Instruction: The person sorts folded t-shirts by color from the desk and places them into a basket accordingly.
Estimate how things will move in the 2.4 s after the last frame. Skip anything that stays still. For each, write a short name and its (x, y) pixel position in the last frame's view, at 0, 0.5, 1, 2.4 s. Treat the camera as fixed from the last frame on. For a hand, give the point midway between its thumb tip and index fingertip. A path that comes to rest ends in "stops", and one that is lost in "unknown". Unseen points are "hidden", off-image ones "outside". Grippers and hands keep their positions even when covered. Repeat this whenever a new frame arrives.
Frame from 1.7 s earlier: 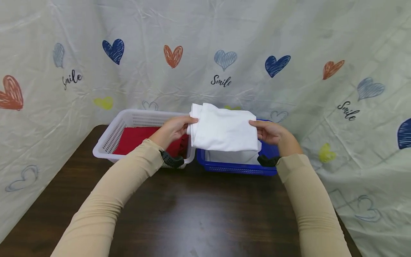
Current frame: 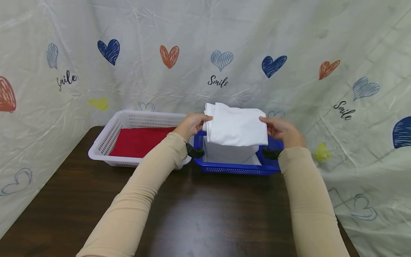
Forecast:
folded white t-shirt: (236, 126) (236, 136) (238, 143) (238, 148)
left hand: (218, 119) (219, 129) (222, 135) (222, 141)
right hand: (265, 119) (263, 130) (263, 135) (262, 142)

